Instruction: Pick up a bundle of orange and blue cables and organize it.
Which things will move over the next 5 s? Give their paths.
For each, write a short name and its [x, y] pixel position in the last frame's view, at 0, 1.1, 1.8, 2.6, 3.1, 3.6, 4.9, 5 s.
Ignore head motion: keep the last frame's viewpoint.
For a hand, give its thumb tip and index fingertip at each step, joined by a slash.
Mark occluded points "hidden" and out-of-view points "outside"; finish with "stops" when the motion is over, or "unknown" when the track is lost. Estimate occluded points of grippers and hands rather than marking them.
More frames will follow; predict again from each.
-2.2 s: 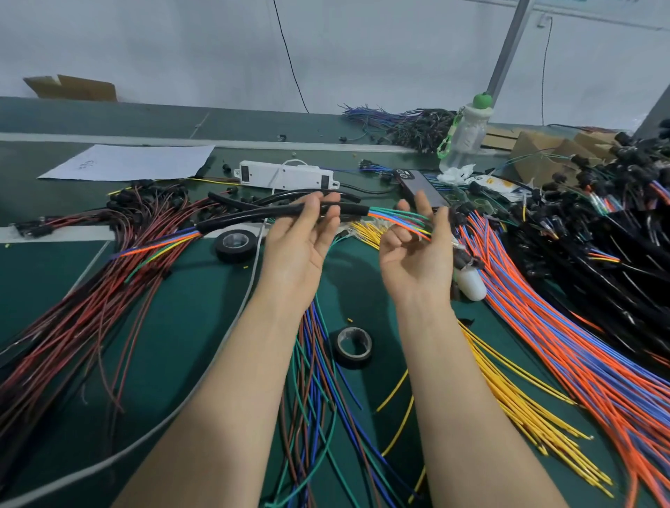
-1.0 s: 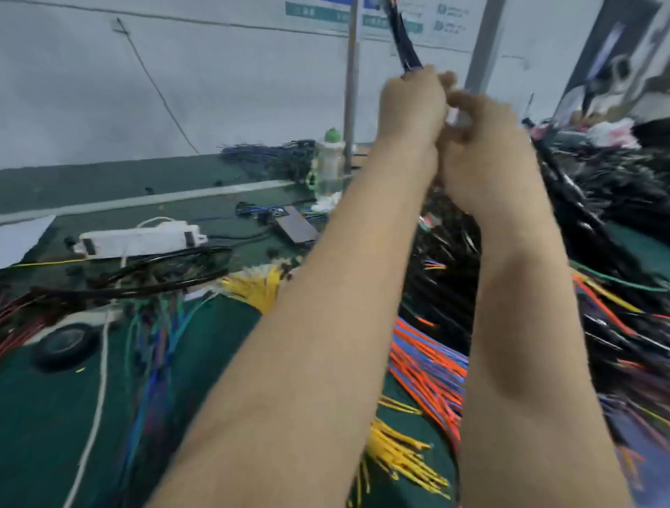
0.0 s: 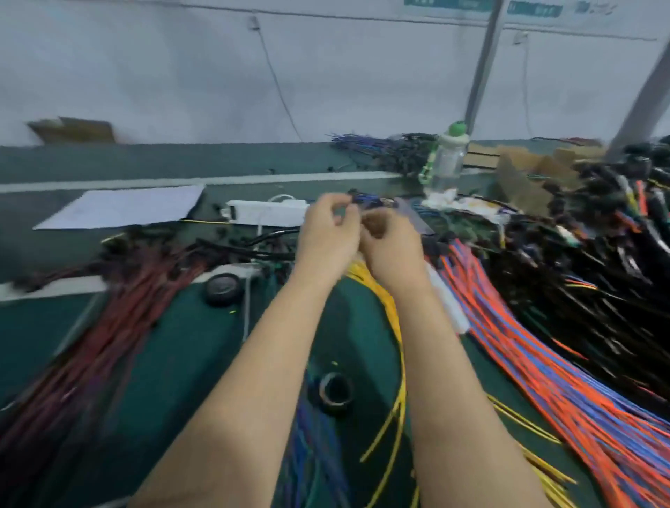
bundle of multicolored cables: hidden [117, 286] [253, 245] [273, 287] [238, 335] [251, 336] [271, 325] [271, 324]
left hand: [350, 206]/[354, 198] [124, 229]/[139, 238] [251, 206]/[278, 240] [276, 227]/[290, 267] [244, 280]/[258, 286] [266, 274]/[282, 274] [276, 285]/[283, 289] [277, 285]/[286, 288]
right hand: [358, 219]/[355, 218] [175, 229]/[151, 257] [279, 168]/[265, 175] unknown

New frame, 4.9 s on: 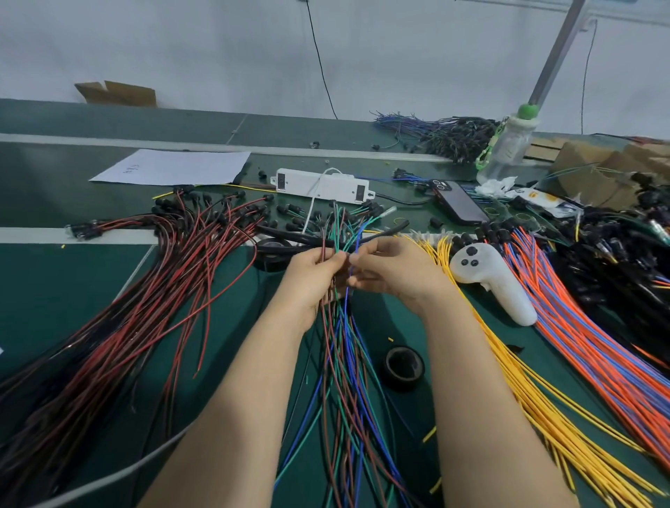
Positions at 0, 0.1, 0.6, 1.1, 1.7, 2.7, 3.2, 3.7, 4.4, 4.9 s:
bundle of multicolored cables: [337, 293] [338, 293] [345, 294] [348, 295] [345, 297] [335, 297] [345, 307] [346, 306] [339, 298] [340, 296]
left hand: [343, 254]/[353, 259] [345, 254]/[357, 258] [360, 254]/[376, 265] [361, 256]/[372, 264] [360, 267]/[365, 273] [349, 267]/[356, 273] [364, 282]/[367, 288] [364, 268]/[373, 281] [351, 263]/[360, 269] [353, 245]/[368, 269]
right hand: [348, 258]/[357, 261] [347, 250]/[354, 256] [360, 244]/[366, 245] [368, 250]/[380, 245] [376, 242]/[381, 246] [362, 238]/[369, 268] [354, 251]/[365, 272] [362, 255]/[368, 268] [368, 246]/[376, 252] [362, 248]/[355, 256]

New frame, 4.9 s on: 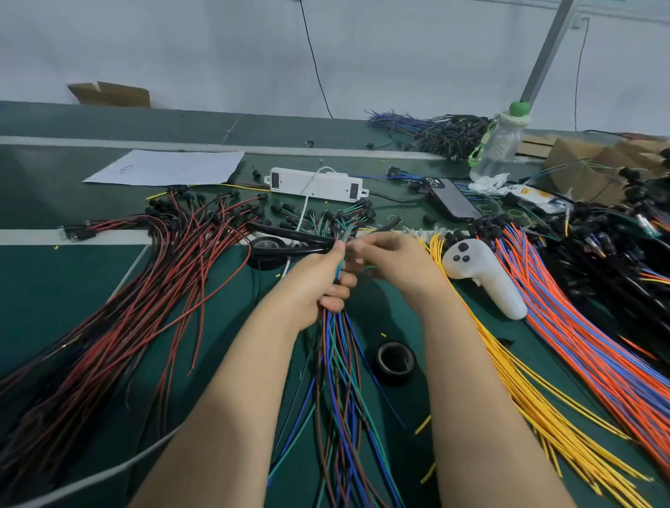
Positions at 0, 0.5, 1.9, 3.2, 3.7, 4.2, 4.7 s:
bundle of multicolored cables: [333, 293] [328, 231] [471, 227] [497, 294] [506, 293] [480, 248] [445, 174]
orange and blue cable with connector: hidden hidden [565, 313] [504, 298] [519, 295] [614, 227] hidden
left hand: [345, 242]/[360, 266] [318, 144]/[339, 142] [496, 148]/[513, 142] [506, 227]/[524, 245] [522, 248]/[537, 246] [487, 169]/[503, 178] [505, 43]/[501, 100]
right hand: [354, 245]/[347, 253] [435, 279]/[446, 270] [524, 291]/[531, 278] [505, 243]/[497, 256] [522, 229]/[514, 241] [614, 206]/[599, 214] [418, 169]/[417, 177]

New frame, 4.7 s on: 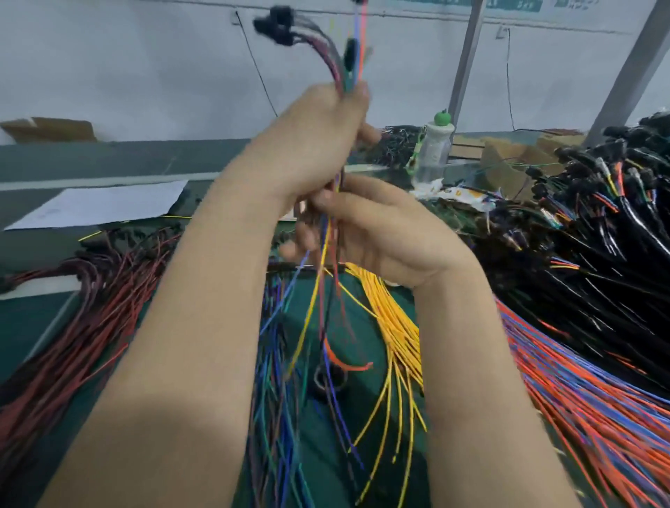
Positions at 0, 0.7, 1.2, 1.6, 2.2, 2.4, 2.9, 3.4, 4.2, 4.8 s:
bundle of multicolored cables: [333, 199] [375, 226] [381, 247] [362, 245] [378, 240] [378, 240] [392, 236] [399, 234] [404, 237] [411, 243]
left hand: [365, 78]/[374, 128] [320, 258]/[321, 287] [327, 271]/[329, 310] [323, 274]/[331, 292] [316, 266]/[331, 291] [317, 267]/[329, 292] [315, 277]/[322, 293] [306, 278]/[318, 285] [299, 285]/[305, 282] [303, 270]/[306, 279]
right hand: [306, 196]/[300, 206] [427, 163]/[412, 176] [419, 199]/[404, 233] [358, 206]/[355, 230] [383, 201]/[368, 226] [376, 202]/[364, 225] [393, 204]/[373, 228] [396, 201]/[381, 228] [401, 206]/[387, 231] [412, 211]/[392, 231]

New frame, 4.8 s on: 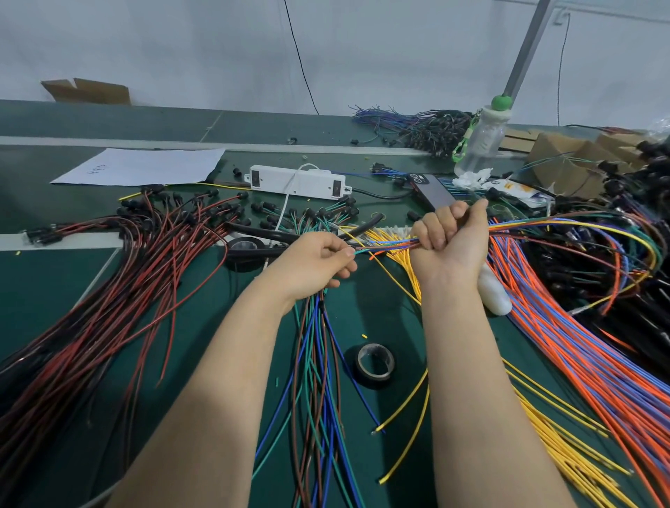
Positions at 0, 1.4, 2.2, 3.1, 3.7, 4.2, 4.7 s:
left hand: [352, 249]/[355, 258] [356, 260]/[358, 264] [354, 247]/[365, 266] [347, 239]/[359, 258] [377, 254]/[380, 262] [373, 258]/[378, 267] [355, 244]/[369, 260]

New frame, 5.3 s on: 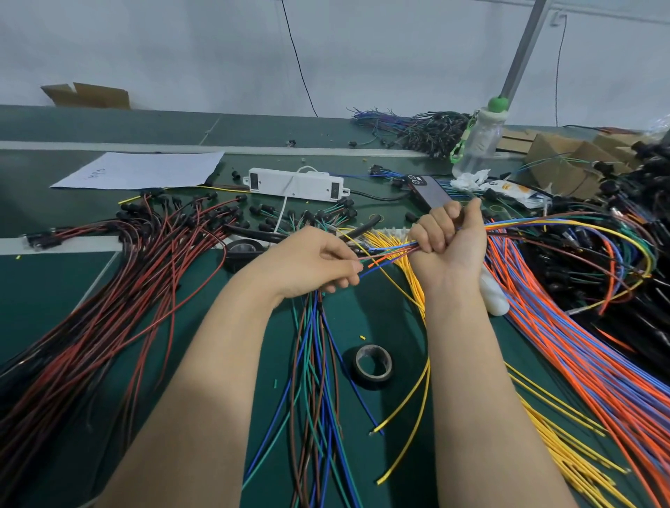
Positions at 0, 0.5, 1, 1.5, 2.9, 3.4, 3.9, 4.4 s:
bundle of multicolored cables: [475, 228] [470, 226] [470, 227] [467, 225] [456, 224] [455, 228] [451, 224] [462, 225]
left hand: [359, 267]/[362, 272] [359, 273]/[358, 280] [356, 264]/[354, 274] [359, 229]/[375, 248] [374, 247]/[386, 278] [375, 260]/[375, 280] [360, 236]/[376, 237] [375, 260]/[387, 280]
right hand: [471, 198]/[453, 218] [464, 196]/[446, 216] [466, 196]/[445, 217] [457, 194]/[439, 216] [439, 193]/[426, 219] [439, 198]/[429, 220] [434, 190]/[419, 215] [449, 193]/[434, 215]

